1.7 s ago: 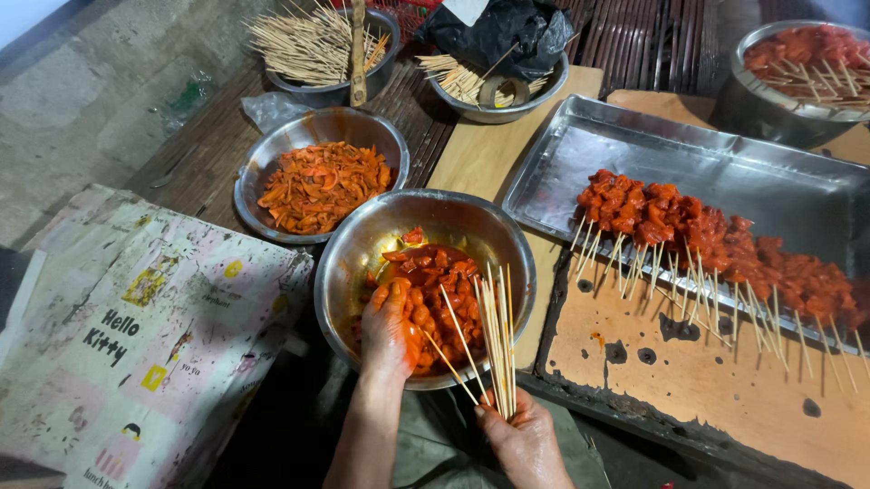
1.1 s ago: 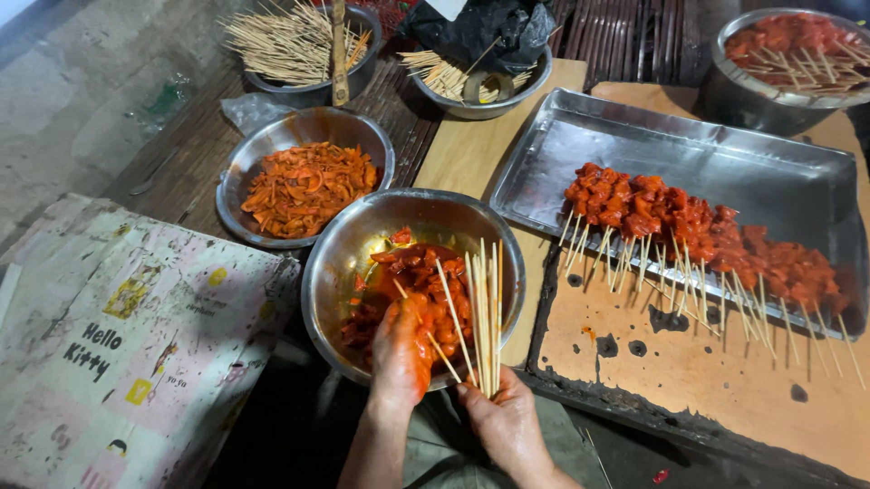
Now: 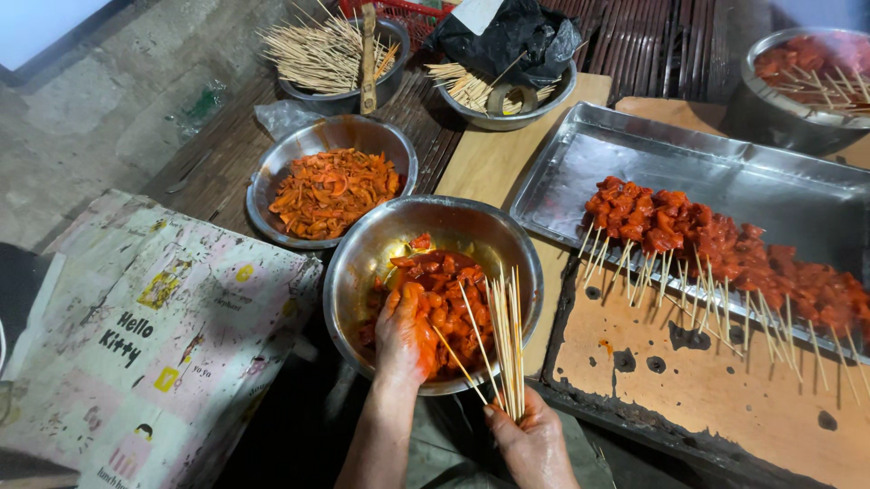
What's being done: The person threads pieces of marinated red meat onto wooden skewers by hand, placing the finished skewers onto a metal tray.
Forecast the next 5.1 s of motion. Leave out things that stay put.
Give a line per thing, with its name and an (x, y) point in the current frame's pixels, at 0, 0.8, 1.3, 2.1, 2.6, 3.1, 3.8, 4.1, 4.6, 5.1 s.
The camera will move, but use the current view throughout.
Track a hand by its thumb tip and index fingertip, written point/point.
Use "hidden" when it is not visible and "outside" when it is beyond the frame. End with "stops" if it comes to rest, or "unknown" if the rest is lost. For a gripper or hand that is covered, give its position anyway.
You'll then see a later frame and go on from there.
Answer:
bundle of bare wooden skewers: (508, 348) (500, 351) (511, 317) (553, 313) (513, 331) (508, 334) (509, 338) (499, 314) (508, 333) (504, 334)
wooden skewer threaded with red meat: (458, 364) (453, 368) (449, 321) (495, 306) (458, 346) (455, 349) (454, 354) (447, 330) (450, 349) (443, 350)
left hand: (407, 289)/(416, 270) (408, 289)/(419, 307) (456, 319)/(465, 325) (428, 308)/(429, 303) (402, 280)/(410, 262) (409, 292)/(410, 279) (412, 299)/(414, 288) (437, 331)/(443, 318) (393, 286)/(391, 268) (397, 290)/(389, 274)
right hand: (489, 413)/(494, 392) (485, 416)/(489, 400) (481, 382)/(484, 367) (525, 360)/(529, 358) (500, 401)/(504, 389) (496, 400)/(499, 388) (493, 407)/(497, 392) (488, 385)/(494, 378) (491, 406)/(492, 390) (483, 404)/(488, 383)

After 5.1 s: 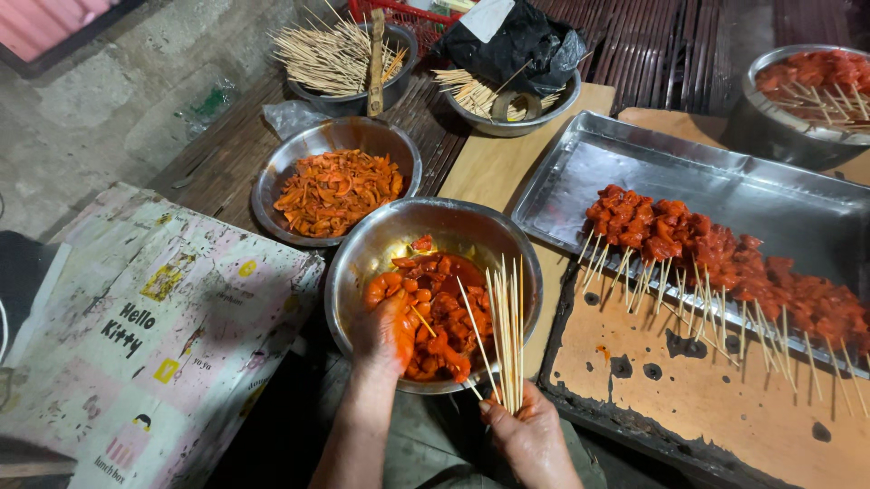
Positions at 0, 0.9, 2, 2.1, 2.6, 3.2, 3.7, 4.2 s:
bundle of bare wooden skewers: (507, 338) (494, 350) (495, 354) (497, 353) (490, 341) (546, 320) (513, 328) (511, 340)
wooden skewer threaded with red meat: (446, 352) (441, 363) (439, 371) (440, 375) (438, 361) (484, 320) (455, 329) (454, 353)
left hand: (402, 291)/(395, 274) (400, 298)/(395, 286) (401, 317)/(415, 320) (402, 317)/(414, 321) (426, 323)/(437, 315) (443, 316)/(454, 320) (440, 303)/(447, 293) (412, 304)/(421, 285)
right hand: (484, 407)/(490, 386) (474, 418)/(477, 392) (485, 432)/(486, 410) (488, 432)/(489, 413) (479, 414)/(483, 405) (513, 378)/(519, 374) (487, 392)/(490, 385) (491, 411)/(492, 393)

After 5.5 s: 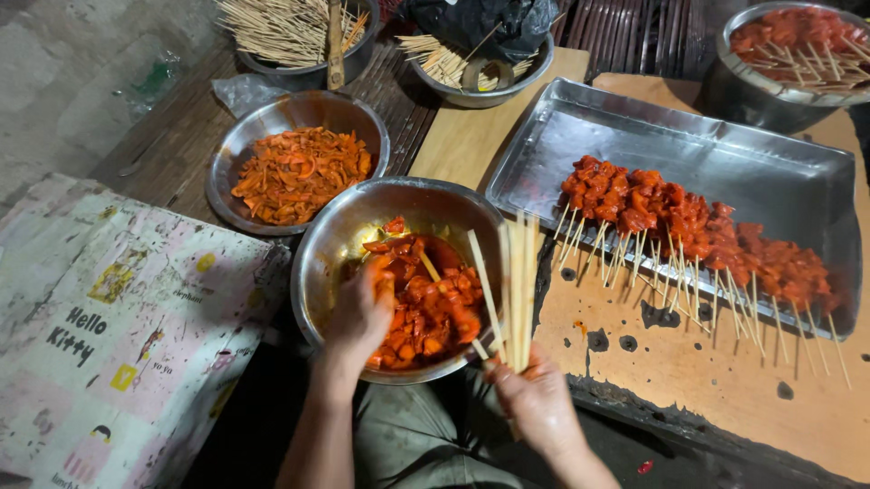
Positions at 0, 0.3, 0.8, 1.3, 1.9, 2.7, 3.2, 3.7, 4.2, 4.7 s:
bundle of bare wooden skewers: (519, 299) (547, 298) (512, 312) (483, 321) (476, 317) (492, 326) (484, 329) (475, 321) (483, 312) (635, 257)
wooden skewer threaded with red meat: (454, 304) (475, 302) (444, 323) (417, 339) (409, 335) (416, 346) (414, 349) (407, 342) (435, 318) (596, 238)
left hand: (388, 289)/(386, 264) (419, 297)/(425, 287) (383, 270)/(389, 256) (366, 274)/(371, 259) (386, 292)/(390, 283) (358, 281)/(361, 270) (372, 288)/(377, 279) (379, 295)/(386, 287) (367, 282)/(366, 264) (396, 299)/(393, 279)
right hand: (496, 370)/(494, 359) (513, 361)/(517, 359) (489, 379)/(491, 377) (467, 392)/(468, 381) (452, 385)/(455, 376) (471, 394)/(472, 383) (468, 399)/(472, 393) (458, 387)/(460, 382) (480, 373)/(480, 365) (616, 314)/(615, 305)

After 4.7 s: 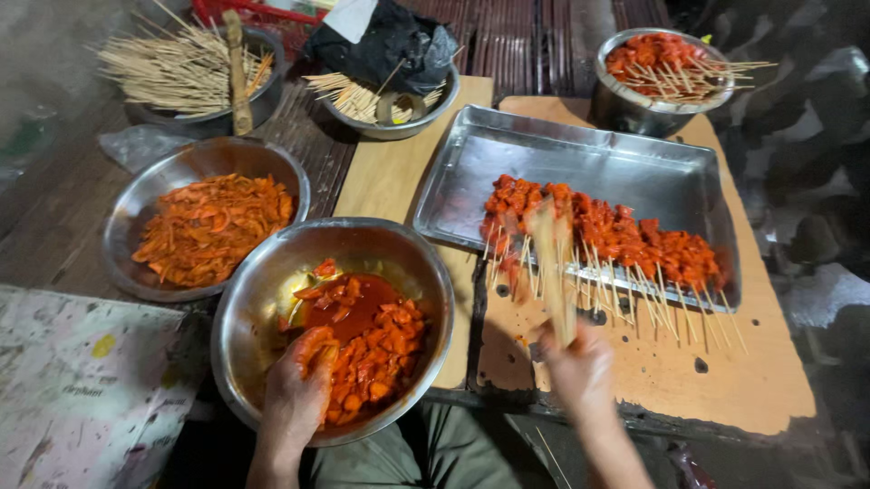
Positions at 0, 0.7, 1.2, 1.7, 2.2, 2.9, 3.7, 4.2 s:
bundle of bare wooden skewers: (553, 276) (669, 285) (575, 309) (497, 328) (432, 345) (428, 357) (408, 363) (422, 350)
wooden skewer threaded with red meat: (514, 265) (530, 235) hidden hidden hidden hidden hidden hidden
wooden skewer threaded with red meat: hidden hidden hidden hidden hidden (375, 381) (354, 396) (362, 370)
left hand: (328, 352)/(323, 331) (311, 348)/(300, 323) (377, 362)/(399, 320) (309, 316)/(313, 314) (329, 333)/(332, 316) (295, 321)/(305, 304) (294, 334)/(299, 315) (366, 364)/(376, 348)
right hand: (545, 332)/(542, 324) (613, 352)/(590, 359) (540, 397)/(523, 401) (518, 408)/(502, 406) (442, 412)/(427, 411) (424, 434)/(426, 430) (397, 447)/(401, 439) (403, 422)/(407, 419)

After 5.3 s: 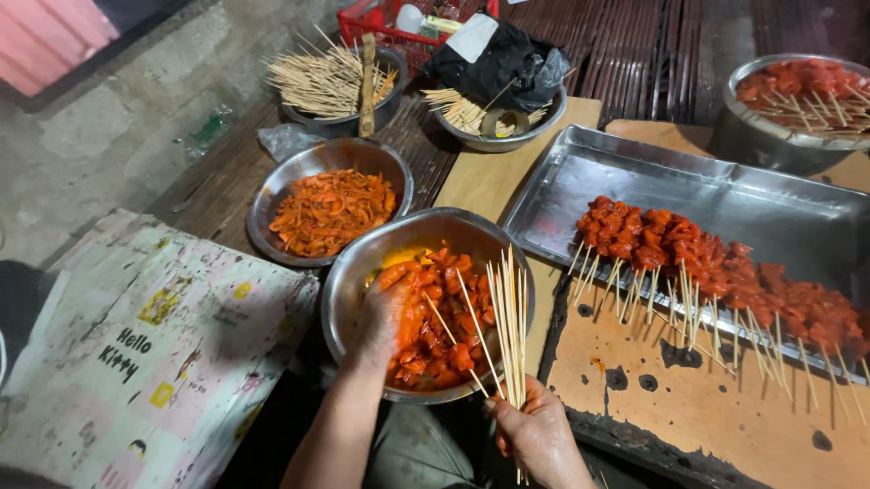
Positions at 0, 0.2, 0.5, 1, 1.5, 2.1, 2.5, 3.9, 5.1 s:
bundle of bare wooden skewers: (511, 334) (511, 338) (505, 335) (571, 324) (559, 328) (511, 335) (515, 334) (529, 332) (596, 300)
wooden skewer threaded with red meat: (454, 344) (456, 350) (453, 353) (510, 322) (503, 327) (461, 349) (464, 349) (474, 343) (531, 295)
left hand: (417, 274)/(425, 256) (413, 277)/(420, 266) (432, 307)/(435, 294) (438, 279)/(446, 271) (430, 271)/(435, 255) (418, 273)/(428, 264) (434, 292)/(442, 281) (430, 270)/(442, 265) (471, 263)/(475, 260)
right hand: (491, 403)/(494, 395) (487, 407)/(492, 399) (481, 404)/(485, 394) (536, 381)/(540, 379) (531, 388)/(534, 385) (496, 404)/(501, 397) (490, 401)/(495, 390) (510, 401)/(513, 392) (560, 358)/(564, 355)

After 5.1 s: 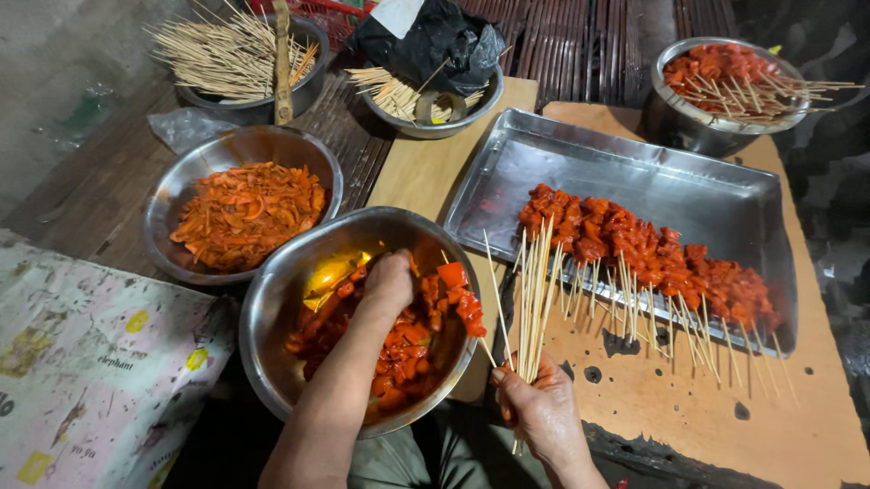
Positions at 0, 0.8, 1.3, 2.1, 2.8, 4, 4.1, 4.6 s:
bundle of bare wooden skewers: (533, 307) (492, 336) (482, 344) (457, 357) (450, 355) (602, 229) (610, 226) (556, 335)
wooden skewer threaded with red meat: (465, 306) (425, 348) (409, 360) (395, 375) (387, 372) (568, 235) stops
left hand: (404, 265)/(408, 261) (378, 279)/(387, 270) (375, 305)/(388, 295) (354, 311)/(358, 297) (353, 320)/(360, 302) (333, 320)/(327, 308) (322, 323)/(318, 309) (313, 348)/(315, 349)
right hand: (499, 373)/(503, 370) (473, 409)/(478, 402) (463, 419)/(461, 401) (446, 436)/(445, 419) (433, 432)/(436, 419) (573, 264)/(581, 267) (569, 264)/(574, 267) (539, 397)/(534, 391)

